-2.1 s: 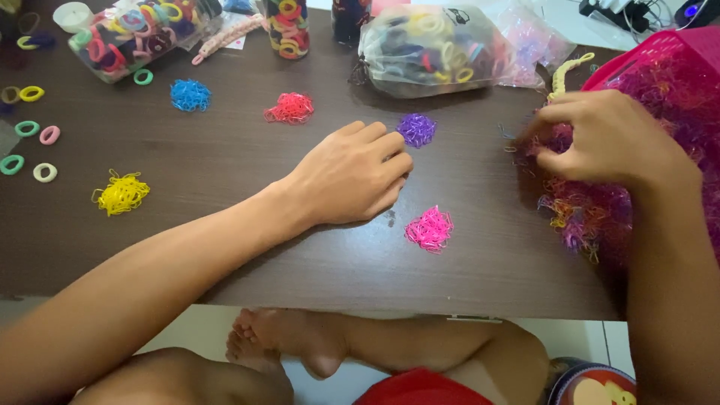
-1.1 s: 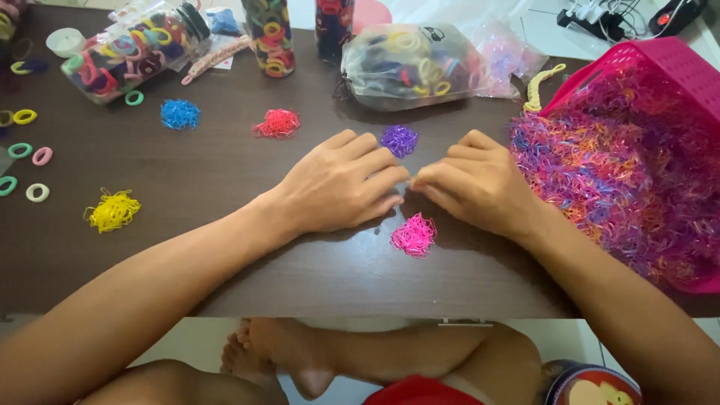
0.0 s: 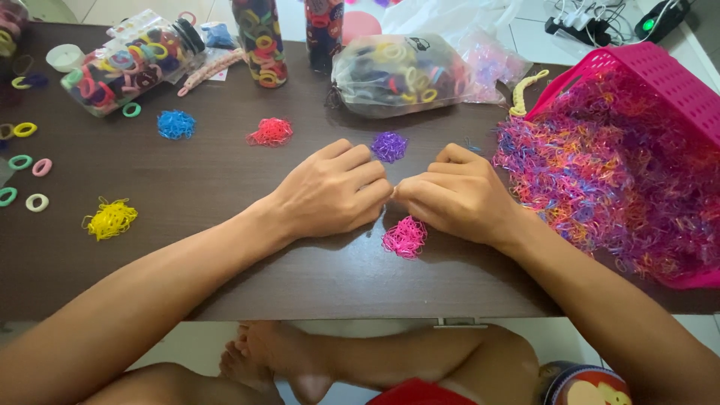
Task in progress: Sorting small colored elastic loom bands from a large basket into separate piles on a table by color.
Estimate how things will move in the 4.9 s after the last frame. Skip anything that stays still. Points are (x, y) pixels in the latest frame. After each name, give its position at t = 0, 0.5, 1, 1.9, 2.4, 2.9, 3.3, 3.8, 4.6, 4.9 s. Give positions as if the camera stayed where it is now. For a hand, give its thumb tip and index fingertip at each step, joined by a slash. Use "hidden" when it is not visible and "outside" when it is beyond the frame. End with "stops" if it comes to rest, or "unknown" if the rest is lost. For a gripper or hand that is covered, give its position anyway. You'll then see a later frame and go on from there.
yellow loom band: (393, 194) (392, 197) (393, 201) (384, 192) (85, 150) (88, 208) hidden hidden hidden hidden
blue loom band: hidden hidden hidden hidden hidden hidden hidden hidden (458, 164) (406, 186)
left hand: (389, 191)/(375, 187) (388, 191)/(371, 191) (389, 192)/(374, 191) (376, 184)/(364, 186) (62, 163)/(60, 149) (65, 222)/(69, 215) (122, 214)/(106, 191) (190, 158)/(183, 133) (359, 190)/(358, 185) (396, 200)/(395, 182)
right hand: (404, 188)/(391, 191) (399, 191)/(400, 191) (397, 195)/(400, 197) (411, 179)/(423, 179) (419, 179)/(423, 185) (421, 176)/(422, 183) (425, 176)/(429, 183) (506, 120)/(496, 110) (463, 163)/(466, 159) (414, 183)/(416, 185)

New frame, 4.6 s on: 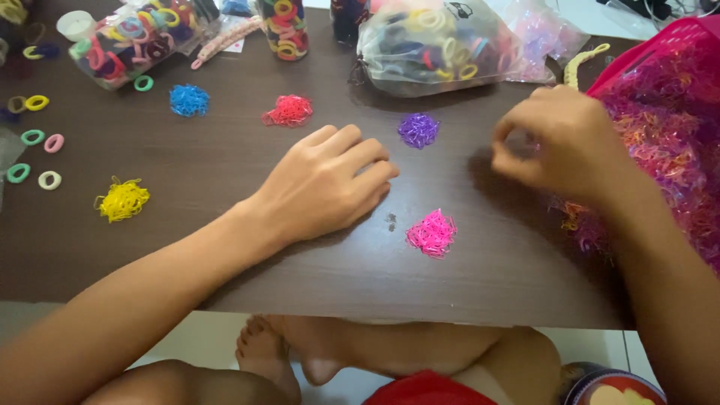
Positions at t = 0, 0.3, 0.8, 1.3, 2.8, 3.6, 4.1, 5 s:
blue loom band: (495, 147) (438, 172) (421, 181) (173, 72) hidden hidden hidden hidden
left hand: (386, 175)/(385, 170) (427, 188)/(426, 168) (404, 177)/(405, 174) (154, 81)/(155, 62) (255, 95)/(250, 91) (254, 95)/(246, 86) (257, 99)/(251, 91) (300, 132)/(304, 126)
right hand: (501, 147)/(506, 142) (446, 168)/(449, 171) (438, 186)/(444, 188) (489, 131)/(488, 135) (563, 129)/(550, 122) (561, 127)/(554, 116) (544, 125)/(532, 110) (492, 142)/(488, 138)

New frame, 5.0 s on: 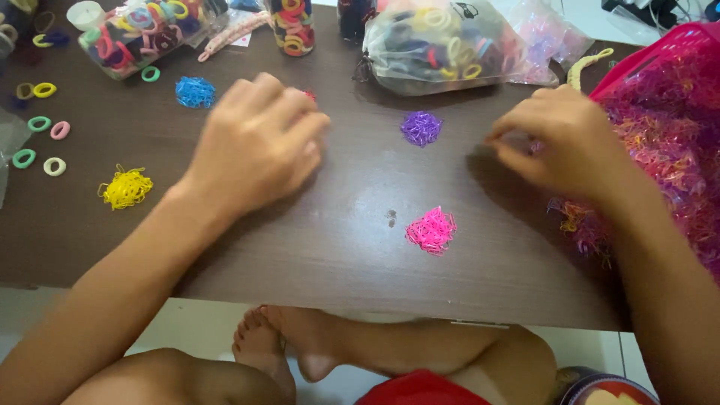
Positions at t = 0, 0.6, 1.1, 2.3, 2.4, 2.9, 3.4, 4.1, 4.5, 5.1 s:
red loom band: (486, 142) (451, 168) (447, 171) (282, 97) hidden hidden hidden hidden hidden hidden
purple loom band: hidden hidden hidden hidden hidden hidden hidden (473, 128) (443, 152) hidden
left hand: (312, 125)/(315, 119) (429, 191)/(443, 176) (424, 189)/(442, 175) (271, 100)/(266, 93) (270, 95)/(264, 88) (311, 99)/(307, 96) (365, 140)/(373, 128) (368, 145)/(373, 143) (373, 149)/(375, 149) (427, 257)/(469, 219)
right hand: (499, 144)/(496, 139) (460, 172)/(462, 162) (455, 173)/(458, 166) (461, 165)/(462, 147) (468, 158)/(470, 140) (550, 104)/(539, 88) (541, 140)/(542, 128) (486, 137)/(478, 121) (472, 167)/(451, 155) (578, 125)/(559, 114)

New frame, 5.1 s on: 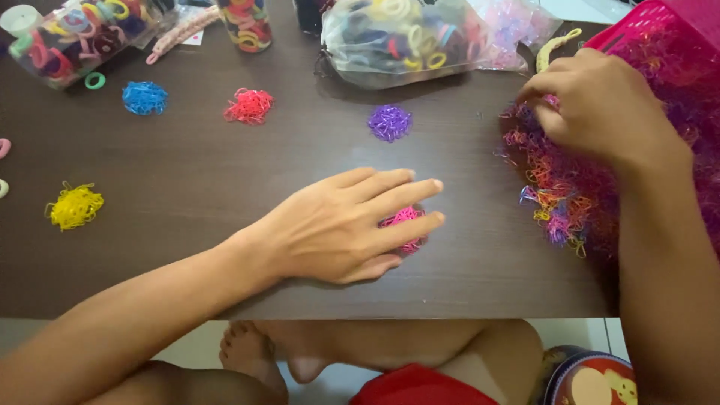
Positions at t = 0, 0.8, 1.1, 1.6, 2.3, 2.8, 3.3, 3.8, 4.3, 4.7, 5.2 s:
yellow loom band: hidden hidden hidden hidden (513, 131) (506, 128) (499, 122) (493, 120) (492, 115) (423, 162) (382, 158)
left hand: (397, 254)/(434, 212) (405, 255)/(418, 167) (415, 254)/(430, 183) (419, 242)/(438, 192) (418, 242)/(433, 193) (419, 241)/(433, 189) (418, 241)/(432, 189) (416, 239)/(429, 188) (416, 239)/(430, 188) (407, 218)/(417, 175) (381, 198)/(375, 160)
right hand: (546, 105)/(527, 95) (460, 187)/(446, 176) (493, 121)/(488, 114) (544, 138)/(529, 124) (536, 129)/(517, 122) (523, 130)/(511, 118) (522, 120)/(516, 103) (507, 123)/(501, 111) (509, 117)/(501, 105) (435, 165)/(433, 143) (433, 167)/(430, 146)

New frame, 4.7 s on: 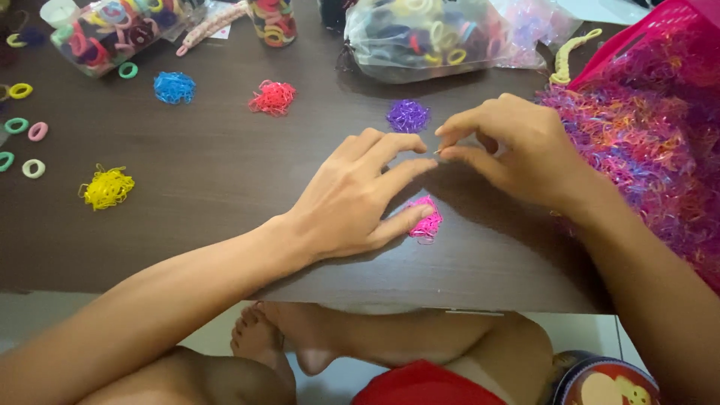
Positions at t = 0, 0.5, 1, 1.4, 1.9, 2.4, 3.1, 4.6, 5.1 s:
yellow loom band: (436, 152) (398, 145) (67, 172) hidden hidden hidden hidden hidden hidden
blue loom band: hidden hidden hidden hidden (497, 109) (460, 148) (414, 170) hidden hidden
left hand: (421, 204)/(431, 162) (395, 184)/(391, 147) (39, 164)/(56, 175) (118, 194)/(93, 150) (120, 190)/(112, 162) (281, 178)/(284, 148) (401, 166)/(393, 159) (294, 152)/(282, 145) (337, 227)/(307, 222)
right hand: (449, 155)/(447, 133) (446, 157)/(445, 136) (461, 132)/(460, 114) (475, 119)/(476, 104) (523, 126)/(527, 114) (478, 155)/(471, 141) (424, 175)/(426, 166) (515, 109)/(513, 96) (505, 118)/(500, 102)

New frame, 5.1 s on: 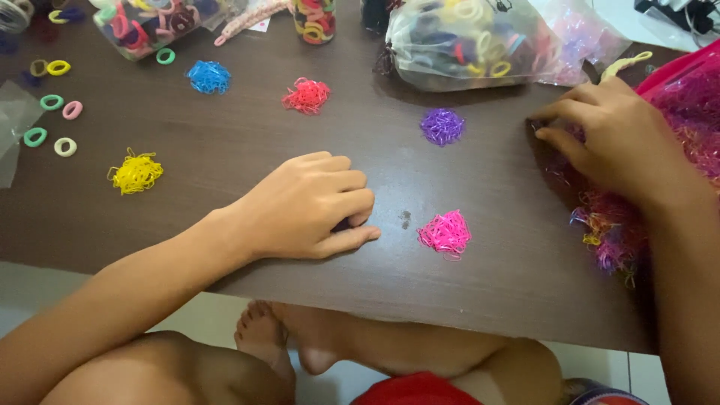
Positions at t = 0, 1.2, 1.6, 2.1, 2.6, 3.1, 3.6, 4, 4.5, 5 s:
red loom band: hidden hidden hidden hidden hidden hidden (469, 154) (454, 162) (445, 168) hidden
left hand: (375, 229)/(345, 220) (414, 206)/(390, 191) (410, 199)/(384, 190) (408, 195)/(380, 186) (406, 196)/(377, 188) (402, 195)/(374, 186) (408, 198)/(441, 164) (409, 199)/(445, 160) (411, 182)/(430, 158) (311, 52)/(285, 65)
right hand: (548, 134)/(545, 117) (606, 132)/(579, 117) (595, 138)/(584, 130) (579, 136)/(581, 124) (578, 140)/(580, 125) (573, 136)/(573, 121) (475, 161)/(472, 148) (461, 177)/(458, 161) (456, 181)/(447, 166) (506, 131)/(511, 129)

